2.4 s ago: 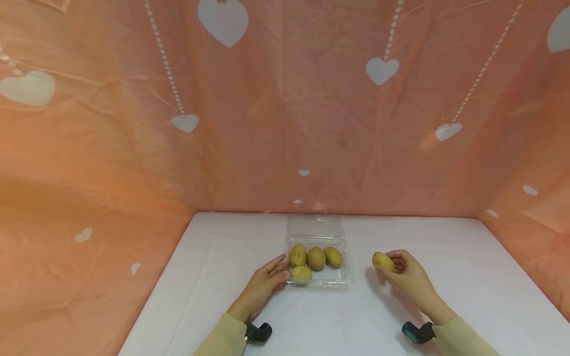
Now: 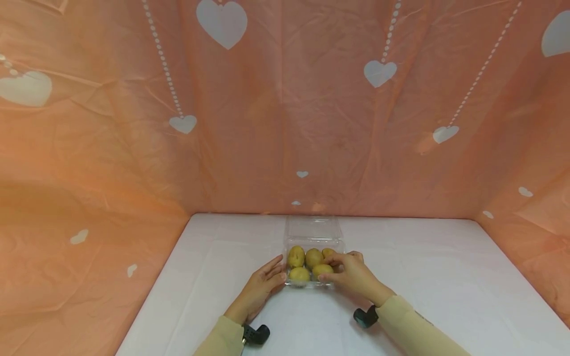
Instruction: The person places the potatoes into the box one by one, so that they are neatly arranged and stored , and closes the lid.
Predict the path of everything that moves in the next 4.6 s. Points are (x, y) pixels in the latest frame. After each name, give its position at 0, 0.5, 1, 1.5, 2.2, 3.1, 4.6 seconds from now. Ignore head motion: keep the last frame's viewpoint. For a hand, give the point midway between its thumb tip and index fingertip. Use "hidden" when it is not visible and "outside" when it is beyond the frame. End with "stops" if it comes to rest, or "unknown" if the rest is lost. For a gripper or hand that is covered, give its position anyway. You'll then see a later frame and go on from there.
yellow potato: (322, 272) (322, 275) (329, 281) stops
left hand: (280, 266) (280, 266) (282, 270) (276, 255) (280, 243) (286, 248) (280, 242)
right hand: (317, 272) (317, 275) (324, 270) (345, 239) (338, 240) (340, 242) (351, 237)

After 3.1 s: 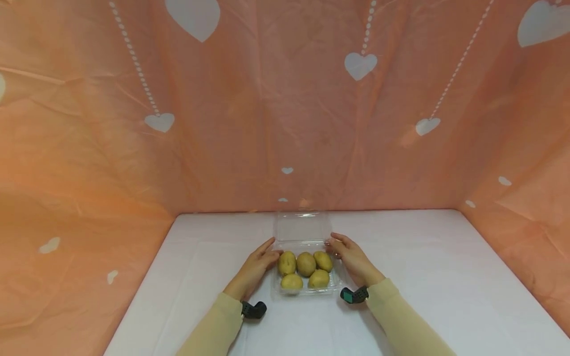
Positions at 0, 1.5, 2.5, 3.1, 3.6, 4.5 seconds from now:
clear plastic box with hinged lid: (305, 260) (304, 265) stops
left hand: (273, 246) (266, 241) (269, 260) (270, 272) (272, 274) (274, 275)
right hand: (327, 238) (337, 233) (338, 256) (337, 274) (338, 292) (336, 288)

